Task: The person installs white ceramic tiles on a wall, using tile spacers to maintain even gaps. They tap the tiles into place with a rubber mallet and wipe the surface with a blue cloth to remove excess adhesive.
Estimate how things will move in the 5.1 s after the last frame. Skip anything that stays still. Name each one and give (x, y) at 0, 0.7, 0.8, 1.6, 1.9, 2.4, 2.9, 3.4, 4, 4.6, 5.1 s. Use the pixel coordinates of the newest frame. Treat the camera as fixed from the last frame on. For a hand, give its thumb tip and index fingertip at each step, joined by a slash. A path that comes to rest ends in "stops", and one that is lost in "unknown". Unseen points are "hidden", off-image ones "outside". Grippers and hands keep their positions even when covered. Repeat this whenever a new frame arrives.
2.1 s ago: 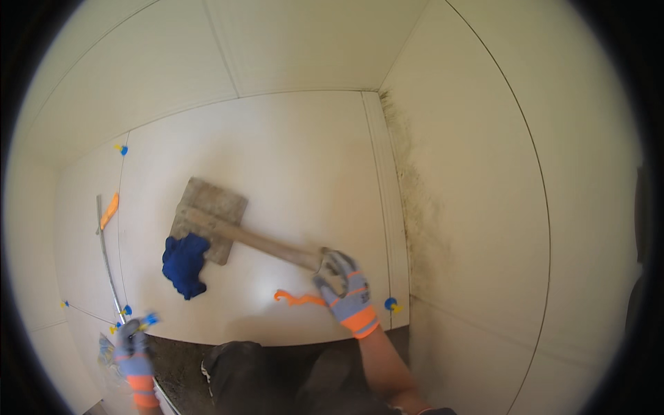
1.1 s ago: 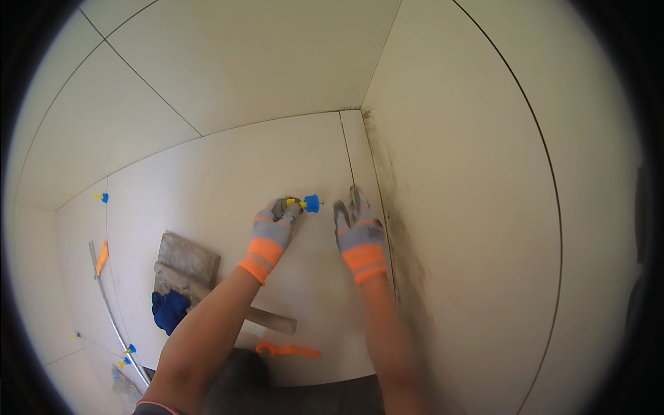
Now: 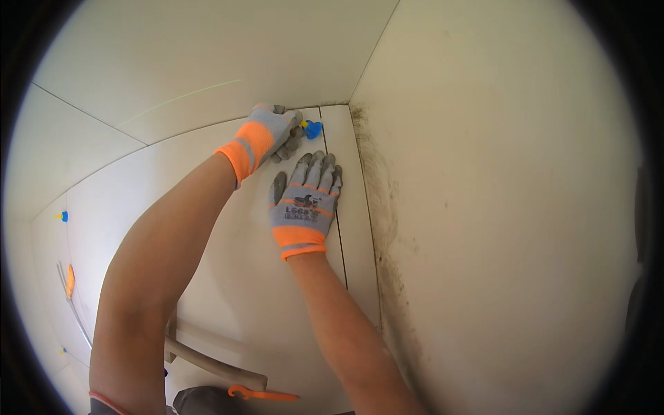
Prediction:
orange plastic wrench: (264, 394) (264, 394) (264, 394) (264, 394) (264, 394) (264, 394) (264, 394) (264, 394) (264, 394) (264, 394) (243, 371)
blue and yellow tile leveling spacer: (311, 129) (327, 133) (329, 133) (339, 133) (340, 132) (336, 129) (341, 128) (342, 127) (332, 127) (321, 127) (321, 127)
left hand: (302, 112)/(297, 129) (327, 135)/(310, 136) (323, 134)/(313, 130) (328, 136)/(333, 127) (328, 135)/(332, 125) (327, 132)/(332, 122) (328, 131)/(331, 123) (336, 129)/(332, 121) (345, 127)/(333, 125) (333, 221)/(343, 181) (330, 241)/(340, 211)
right hand: (285, 175)/(311, 156) (274, 185)/(307, 155) (278, 182)/(311, 153) (330, 147)/(344, 132) (328, 157)/(344, 150) (323, 158)/(340, 145) (328, 145)/(350, 136) (330, 147)/(345, 147) (332, 144)/(344, 145) (317, 282)/(340, 272) (268, 380)/(276, 364)

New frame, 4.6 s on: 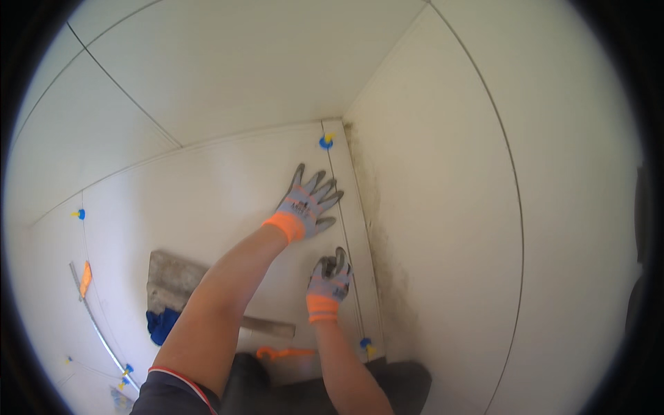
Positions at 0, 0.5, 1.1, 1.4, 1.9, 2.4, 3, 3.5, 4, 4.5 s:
orange plastic wrench: (285, 353) (261, 344) (309, 162) (313, 156) (315, 155) (316, 154) (316, 150) (317, 155) (318, 161) (319, 166)
blue and yellow tile leveling spacer: (326, 141) (326, 141) (326, 141) (313, 146) (315, 147) (317, 148) (315, 147) hidden hidden hidden
left hand: (328, 213)/(334, 183) (326, 230)/(331, 207) (268, 208)/(259, 180) (273, 206)/(264, 181) (276, 204)/(267, 180) (279, 201)/(269, 178) (280, 200)/(269, 176) (324, 145)/(315, 135) (315, 147)/(315, 137) (317, 147)/(314, 143)
right hand: (318, 262)/(335, 253) (279, 358)/(285, 341) (317, 167)/(308, 170) (327, 163)/(328, 169) (335, 165)/(340, 157) (340, 164)/(343, 156) (347, 173)/(346, 168) (339, 173)/(333, 158) (325, 174)/(328, 167) (325, 171)/(333, 176)

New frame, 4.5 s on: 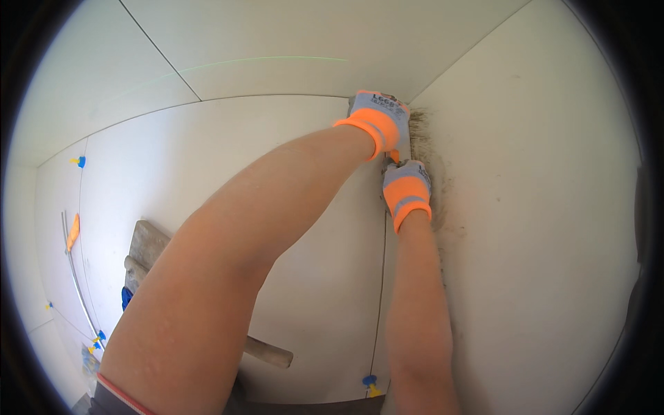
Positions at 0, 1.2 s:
orange plastic wrench: (394, 156) (318, 228)
blue cloth: (127, 298) (167, 303)
left hand: (388, 133)/(383, 127) (171, 324)/(156, 305)
right hand: (389, 166)/(396, 174) (300, 276)/(326, 250)

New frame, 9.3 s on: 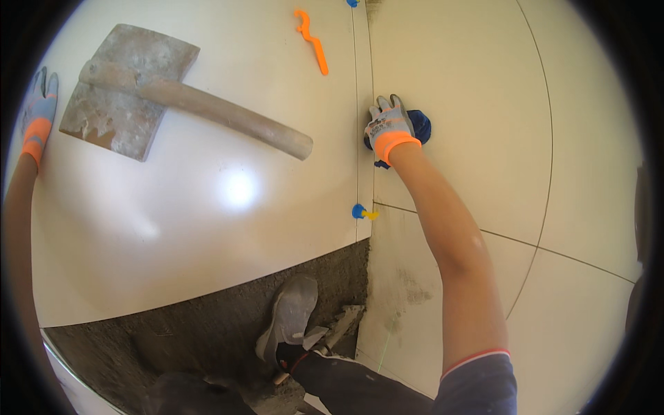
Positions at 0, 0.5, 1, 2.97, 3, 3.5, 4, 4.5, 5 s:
blue cloth: (407, 132) (400, 159) (401, 372) (449, 60) (450, 44) (378, 25) (367, 50) (368, 68) (372, 31)
right hand: (387, 150)/(377, 126) (376, 173)/(375, 157) (375, 377)/(372, 364) (449, 58)/(456, 53) (453, 39)/(465, 37) (383, 33)/(377, 18) (360, 41)/(372, 39) (370, 78)/(372, 54) (371, 35)/(383, 14)

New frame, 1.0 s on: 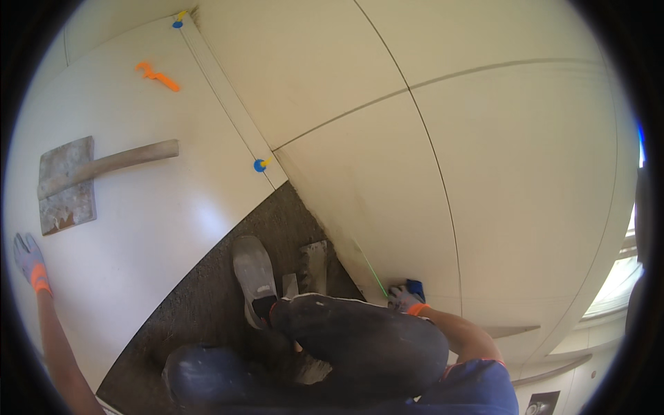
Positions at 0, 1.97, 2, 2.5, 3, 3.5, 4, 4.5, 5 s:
blue cloth: (412, 290) (250, 11) outside (212, 20) (214, 44) (217, 57) (205, 29) (211, 56) (224, 82)
left hand: (25, 235)/(15, 232) (37, 229)/(24, 245) (37, 246)/(26, 263) (38, 258)/(29, 255) (38, 252)/(29, 251) (88, 139)/(70, 127) (118, 102)/(98, 90) (116, 108)/(96, 93) (114, 110)/(95, 95)
right hand: (389, 306)/(381, 296) (246, 11)/(256, 1) outside (217, 24)/(210, 14) (202, 43)/(217, 32) (222, 63)/(215, 45) (206, 33)/(208, 10) (190, 35)/(208, 21) (218, 84)/(227, 61)

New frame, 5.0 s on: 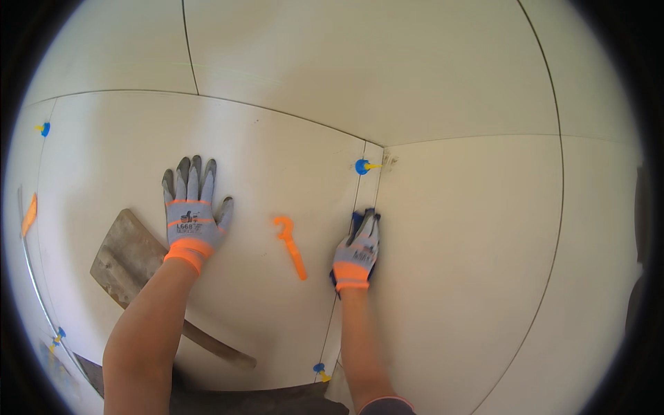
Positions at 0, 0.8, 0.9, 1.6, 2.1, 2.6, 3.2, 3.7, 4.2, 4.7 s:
blue cloth: (354, 241) (337, 306) (341, 281) (334, 301) (335, 317) (359, 202) (338, 309) (363, 194) (395, 175) (387, 189)
right hand: (347, 238)/(373, 218) (329, 303)/(350, 282) (339, 275)/(356, 253) (333, 300)/(353, 275) (312, 336)/(332, 316) (340, 208)/(364, 185) (334, 314)/(350, 302) (366, 180)/(388, 150) (401, 166)/(404, 148) (373, 186)/(389, 158)

